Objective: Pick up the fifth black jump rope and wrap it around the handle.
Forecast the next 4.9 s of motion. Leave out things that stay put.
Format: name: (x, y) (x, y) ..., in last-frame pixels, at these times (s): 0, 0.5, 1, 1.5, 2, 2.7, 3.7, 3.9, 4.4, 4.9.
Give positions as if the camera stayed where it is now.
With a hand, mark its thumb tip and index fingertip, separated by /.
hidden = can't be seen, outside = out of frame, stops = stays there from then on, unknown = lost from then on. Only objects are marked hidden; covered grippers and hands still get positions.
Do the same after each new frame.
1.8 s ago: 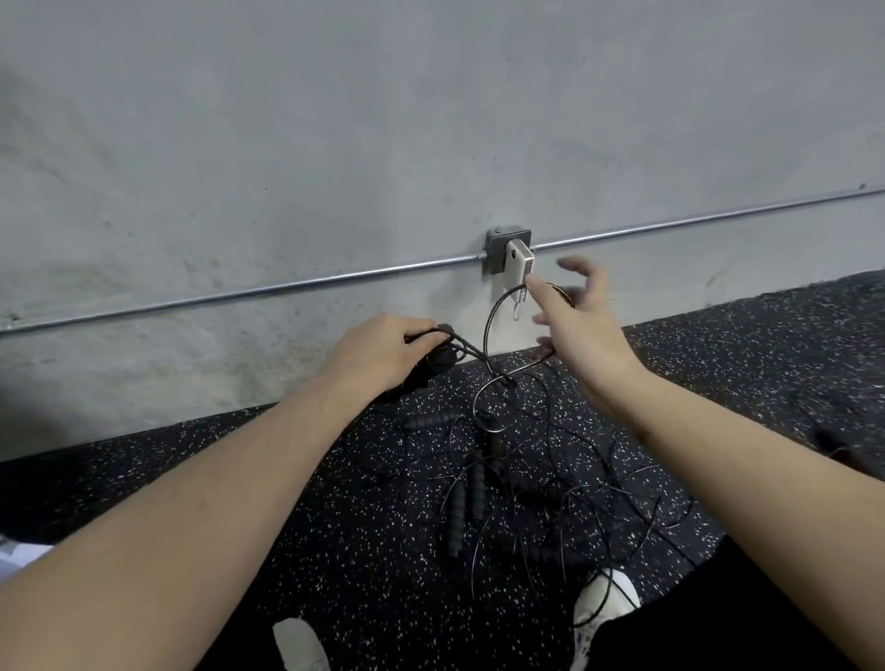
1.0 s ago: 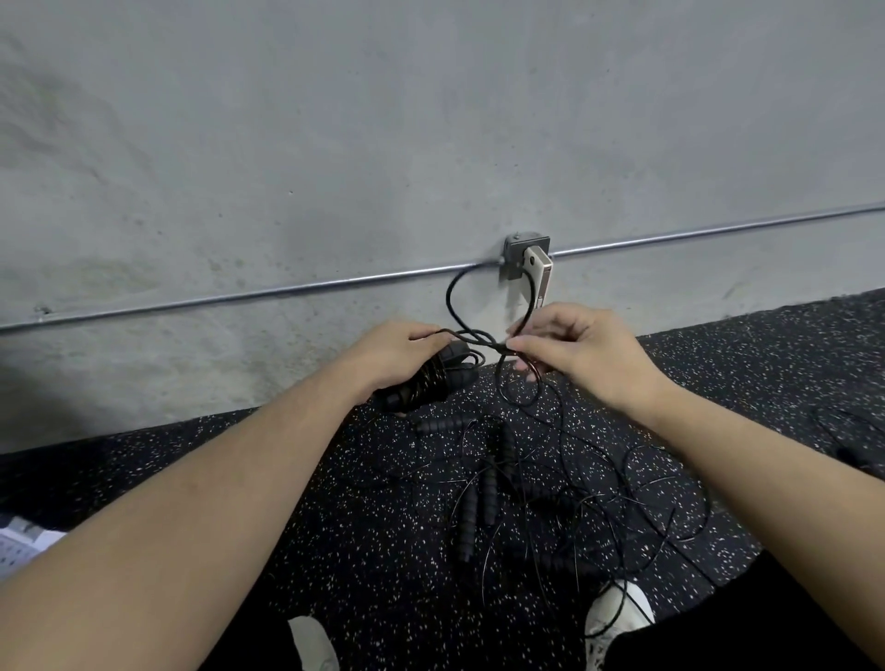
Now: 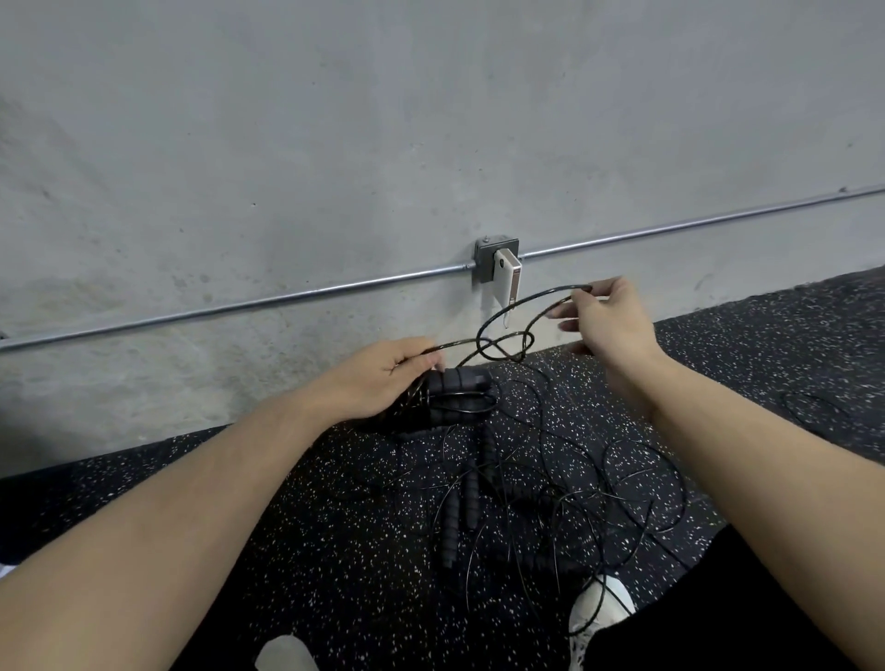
black jump rope: (440, 396) (411, 413) (425, 408) (414, 375) (443, 335) (381, 294) (391, 298) (394, 305) (443, 351) (469, 440)
left hand: (435, 353)/(447, 375) (425, 361)/(426, 386) (445, 371)/(453, 381) (426, 359)/(434, 341) (439, 321)/(448, 314) (362, 261)/(376, 266) (367, 263)/(373, 281) (370, 269)/(380, 274) (430, 310)/(458, 318) (497, 409)/(503, 405)
right hand: (576, 293)/(579, 291) (566, 312)/(534, 309) (462, 440)/(443, 353) (478, 419)/(491, 424) (422, 370)/(424, 374) (467, 350)/(489, 386) (503, 340)/(480, 365) (502, 351)/(476, 363) (495, 378)/(501, 399) (482, 389)/(493, 388)

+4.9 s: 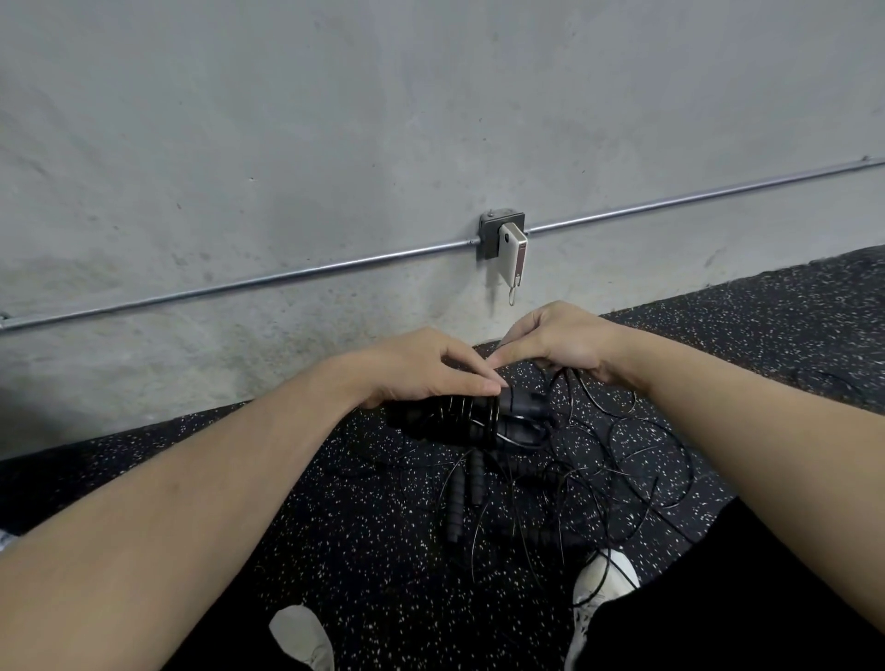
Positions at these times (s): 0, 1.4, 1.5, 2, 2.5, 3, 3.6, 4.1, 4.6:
black jump rope: (473, 415) (433, 310) (429, 306) (475, 399) (481, 408) (451, 370) (418, 338) (420, 340) (432, 323)
left hand: (502, 384)/(508, 379) (425, 270)/(442, 297) (418, 266)/(441, 297) (487, 368)/(500, 362) (495, 415)/(489, 366) (462, 378)/(458, 358) (429, 306)/(437, 279) (423, 298)/(442, 287) (424, 285)/(438, 275)
right hand: (486, 364)/(497, 363) (489, 329)/(496, 360) (498, 335)/(506, 362) (512, 370)/(503, 364) (516, 343)/(510, 331) (480, 368)/(468, 347) (449, 317)/(442, 288) (451, 279)/(459, 261) (471, 287)/(460, 265)

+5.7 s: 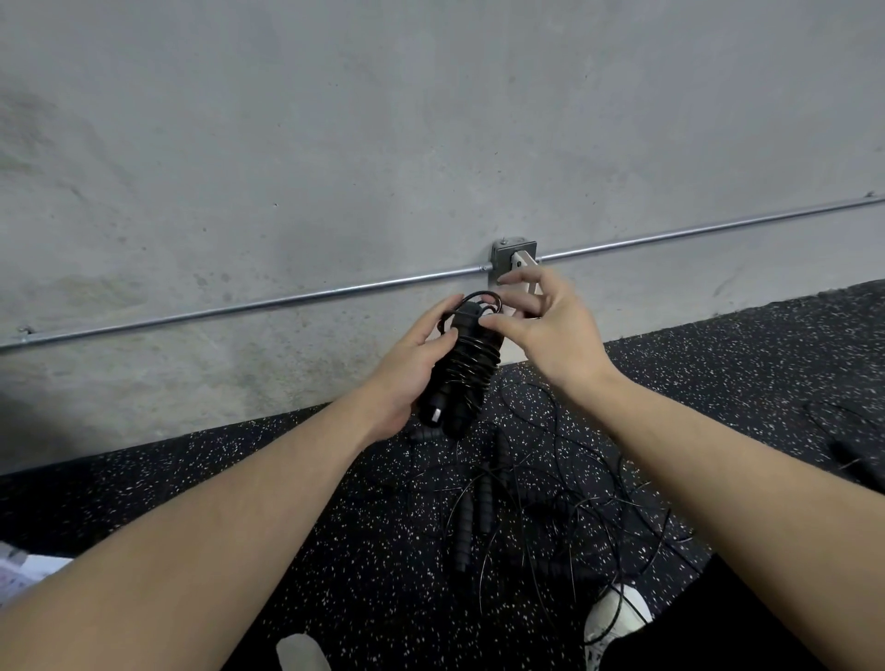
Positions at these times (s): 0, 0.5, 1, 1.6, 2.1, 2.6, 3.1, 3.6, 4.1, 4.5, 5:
left hand: (459, 328)/(465, 292) (474, 330)/(474, 299) (464, 317)/(473, 299) (475, 326)/(489, 308) (474, 316)/(485, 289) (478, 322)/(491, 290) (459, 306)/(484, 293) (455, 319)/(478, 311) (475, 333)/(489, 339) (464, 327)/(481, 324) (482, 340)/(492, 304)
right hand: (482, 319)/(495, 284) (467, 326)/(479, 297) (471, 330)/(480, 299) (498, 325)/(521, 267) (493, 325)/(519, 271) (487, 327)/(513, 282) (491, 315)/(500, 271) (486, 332)/(488, 296) (492, 340)/(503, 319) (488, 328)/(504, 313) (493, 338)/(510, 313)

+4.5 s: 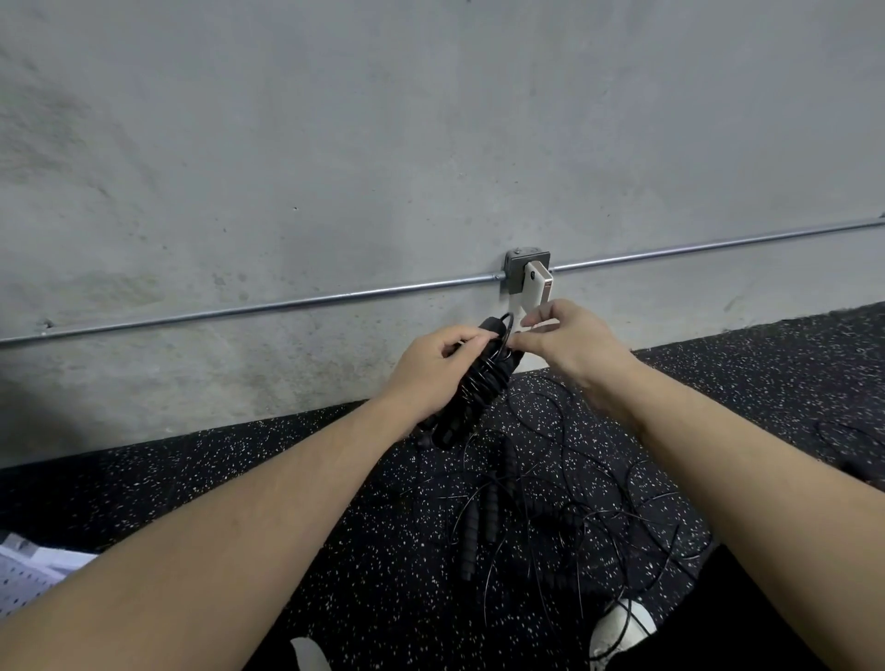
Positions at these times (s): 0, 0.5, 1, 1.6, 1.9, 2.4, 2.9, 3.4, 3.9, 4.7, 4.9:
black jump rope: (478, 382) (483, 385) (484, 374) (482, 327) (479, 335) (480, 334) (475, 369) (402, 392) (300, 443) (211, 542) (228, 552)
left hand: (483, 335)/(500, 333) (501, 349)/(512, 314) (513, 349)/(510, 320) (512, 334)/(461, 258) (499, 340)/(475, 289) (488, 350)/(477, 283) (494, 359)/(484, 326) (417, 359)/(421, 351) (318, 431)/(325, 392) (240, 549)/(220, 547) (262, 564)/(230, 554)
right hand: (507, 337)/(523, 323) (512, 347)/(529, 323) (512, 324)/(537, 309) (511, 323)/(529, 317) (533, 316)/(550, 290) (546, 321)/(557, 310) (540, 298)/(543, 295) (454, 338)/(453, 318) (347, 352)/(357, 374) (253, 473)/(253, 477) (295, 496)/(292, 503)

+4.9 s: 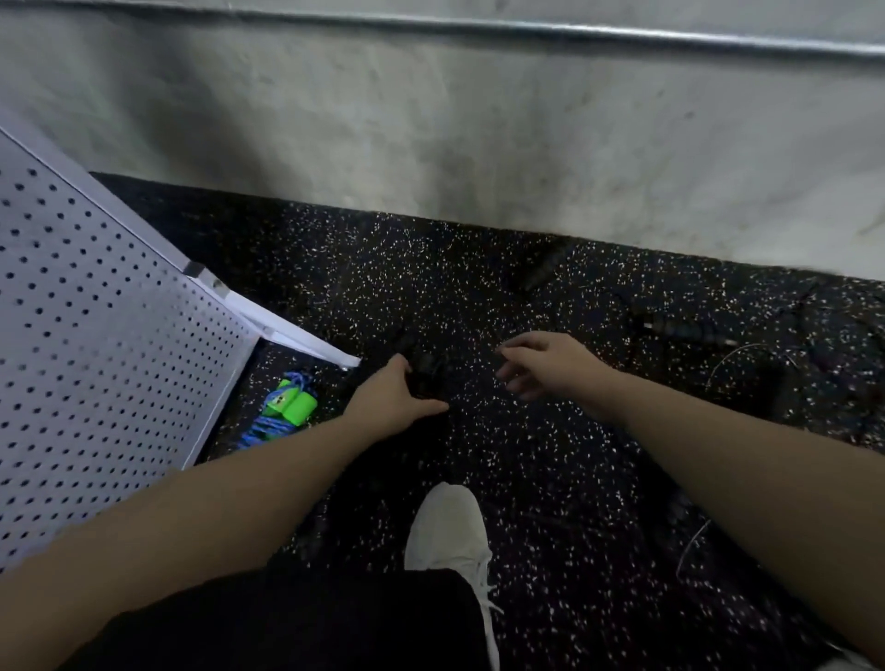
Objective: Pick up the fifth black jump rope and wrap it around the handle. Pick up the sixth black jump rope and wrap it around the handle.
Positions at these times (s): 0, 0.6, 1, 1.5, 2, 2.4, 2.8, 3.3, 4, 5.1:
black jump rope: (412, 376) (459, 407) (488, 426) stops
black jump rope: (543, 267) (543, 267) (543, 267) (542, 264) (547, 328) (682, 293) (876, 217) outside outside outside
left hand: (446, 405)/(410, 375) (494, 378)/(468, 363) (530, 327)/(516, 314) (539, 298)/(542, 282) (546, 336)/(550, 314) (713, 264)/(685, 257) outside outside outside outside
right hand: (506, 348)/(496, 354) (574, 371)/(562, 375) (584, 345)/(574, 349) (612, 337)/(602, 342) (641, 351)/(628, 353) (713, 310)/(689, 327) outside outside outside outside

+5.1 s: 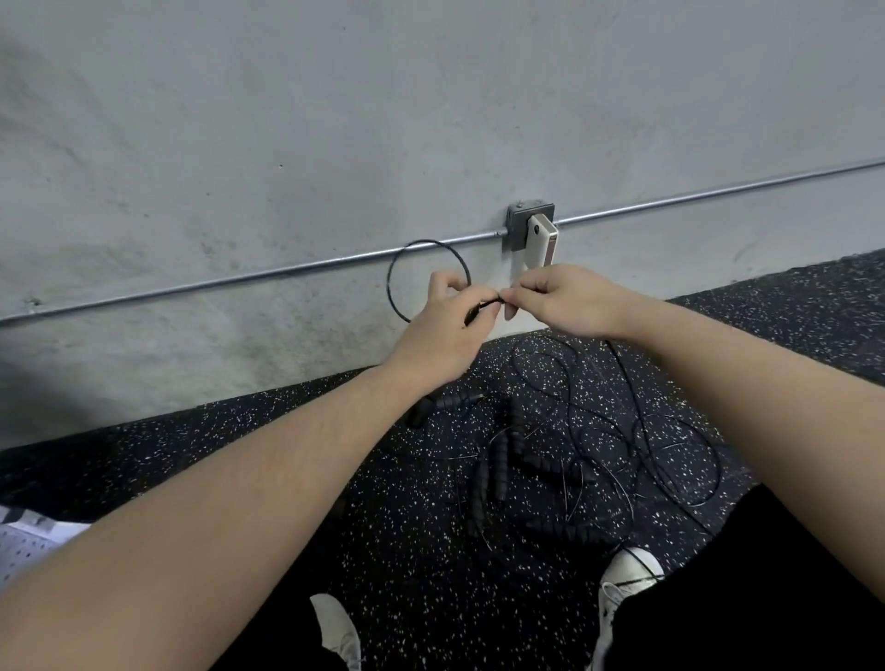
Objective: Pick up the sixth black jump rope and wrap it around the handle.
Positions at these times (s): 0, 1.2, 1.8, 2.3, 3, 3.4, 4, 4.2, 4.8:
black jump rope: (436, 374) (437, 382) (402, 372) (450, 407) (424, 386) (457, 396) (495, 404) (489, 380) (487, 403)
left hand: (495, 300)/(502, 300) (496, 306)/(499, 312) (413, 294)/(416, 294) (530, 309)/(523, 312) (461, 306)/(461, 317) (514, 317)/(512, 326) (564, 301)/(561, 331) (509, 277)/(517, 301) (554, 313)/(560, 309)
right hand: (501, 287)/(507, 315) (509, 301)/(504, 317) (545, 313)/(539, 339) (526, 311)/(530, 339) (616, 350)/(615, 371) (608, 328)/(609, 345) (616, 309)/(616, 357) (628, 315)/(618, 371) (623, 322)/(637, 350)

